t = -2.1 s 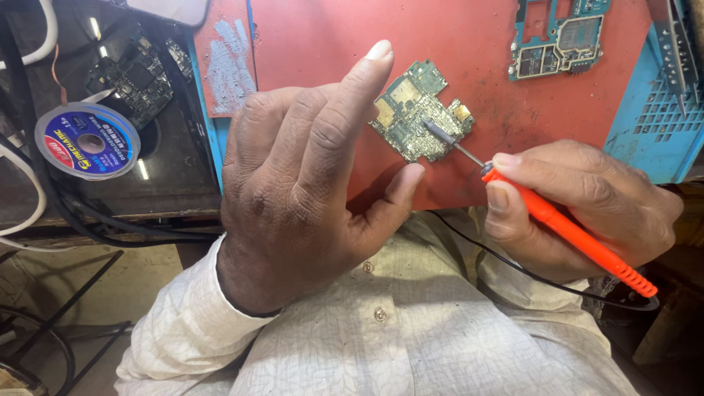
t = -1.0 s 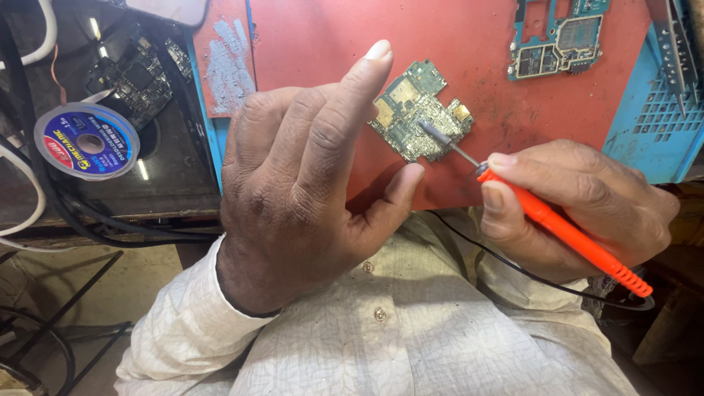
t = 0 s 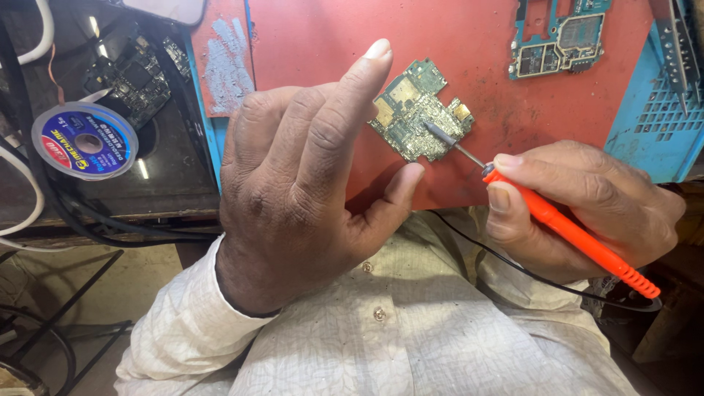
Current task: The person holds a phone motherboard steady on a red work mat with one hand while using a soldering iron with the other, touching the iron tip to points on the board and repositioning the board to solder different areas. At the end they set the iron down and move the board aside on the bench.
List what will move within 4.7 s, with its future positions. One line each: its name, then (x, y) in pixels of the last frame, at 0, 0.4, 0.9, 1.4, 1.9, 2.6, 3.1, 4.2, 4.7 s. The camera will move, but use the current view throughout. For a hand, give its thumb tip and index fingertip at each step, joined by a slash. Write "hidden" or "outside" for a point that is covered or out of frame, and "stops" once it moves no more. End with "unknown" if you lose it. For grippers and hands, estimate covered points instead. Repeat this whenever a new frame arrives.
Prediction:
right hand: (489, 179)/(513, 158) (488, 177)/(514, 154) (490, 184)/(515, 165) (497, 175)/(519, 153) (487, 198)/(509, 175) (484, 192)/(508, 173) (487, 184)/(512, 164) (503, 182)/(524, 159) (496, 179)/(521, 160)

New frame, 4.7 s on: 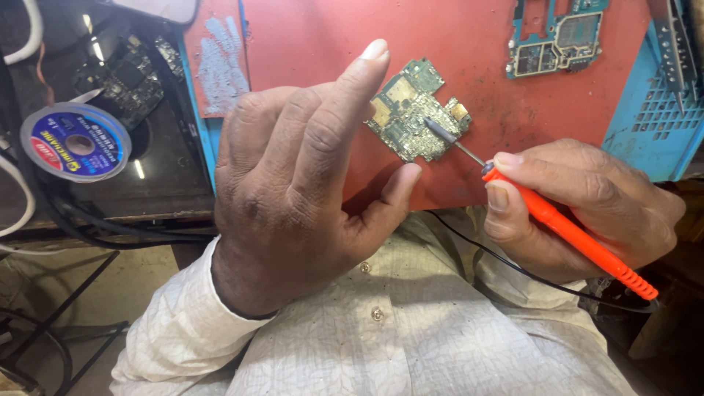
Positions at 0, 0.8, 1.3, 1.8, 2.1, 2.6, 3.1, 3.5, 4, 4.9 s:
orange-handled soldering iron: (546, 212) (548, 213) (539, 206) (591, 226) (610, 211) (522, 222) (519, 221) (522, 219) (514, 226) (520, 221)
green phone motherboard with gold pads: (416, 112) (418, 114) (416, 113) (421, 114) (408, 128) (412, 122) stops
left hand: (390, 168)/(365, 67) (390, 167)/(365, 67) (390, 167)/(364, 65) (407, 179)/(381, 67) (385, 185)/(364, 47) (398, 181)/(351, 79) (397, 179)/(358, 81) stops
right hand: (494, 178)/(518, 159) (490, 174)/(518, 154) (490, 171)/(515, 147) (548, 200)/(575, 167) (594, 219)/(595, 162) (469, 191)/(487, 176) (464, 195)/(486, 174) (466, 194)/(489, 172) (461, 198)/(479, 178) (472, 191)/(494, 172)

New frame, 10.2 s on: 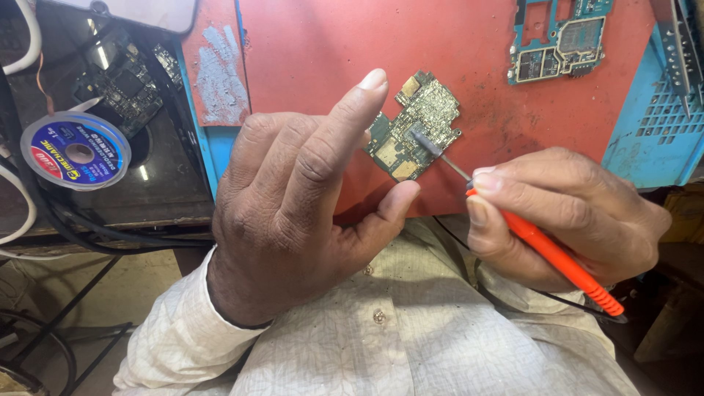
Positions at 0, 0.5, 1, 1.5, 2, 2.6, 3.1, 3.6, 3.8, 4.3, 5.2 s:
right hand: (473, 197)/(493, 180) (476, 188)/(501, 173) (461, 207)/(482, 185) (470, 207)/(493, 183) (470, 205)/(491, 185) (469, 205)/(490, 184) (472, 209)/(494, 186) (476, 207)/(499, 184) (476, 207)/(500, 185) (475, 212)/(498, 192) (478, 201)/(501, 180)

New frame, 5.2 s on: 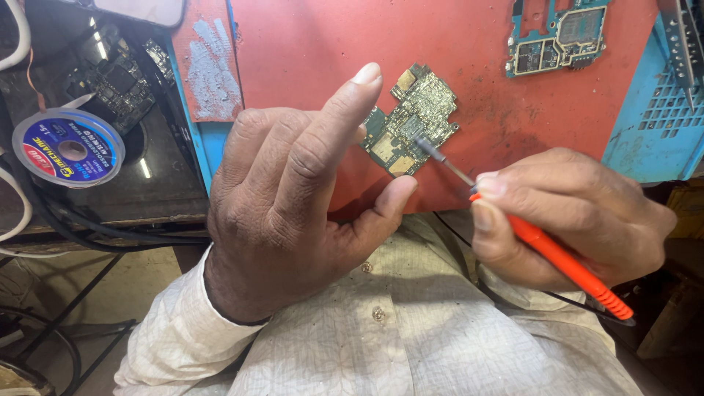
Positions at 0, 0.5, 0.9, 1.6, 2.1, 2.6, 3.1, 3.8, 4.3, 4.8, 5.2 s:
orange-handled soldering iron: (528, 233) (536, 225) (535, 226) (583, 235) (536, 227) (542, 224) (535, 232) (539, 230) (533, 234) (540, 229) (536, 229)
right hand: (477, 197)/(500, 175) (477, 199)/(500, 180) (482, 195)/(503, 177) (511, 195)/(531, 148) (490, 199)/(515, 183) (485, 198)/(508, 178) (483, 199)/(505, 177) (479, 199)/(502, 181) (473, 204)/(497, 178) (481, 206)/(503, 183) (474, 203)/(497, 180)

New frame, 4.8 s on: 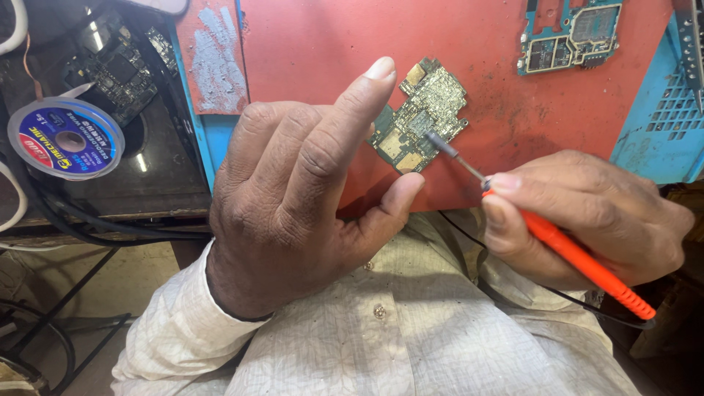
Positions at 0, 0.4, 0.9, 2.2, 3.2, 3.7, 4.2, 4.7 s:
orange-handled soldering iron: (544, 230) (541, 229) (538, 233) (535, 226) (532, 225) (539, 220) (545, 215) (537, 218)
right hand: (485, 205)/(508, 182) (478, 202)/(502, 180) (473, 199)/(497, 172) (473, 194)/(496, 172) (478, 196)/(502, 173) (479, 190)/(501, 167) (484, 187)/(506, 167) (486, 180)/(510, 161)

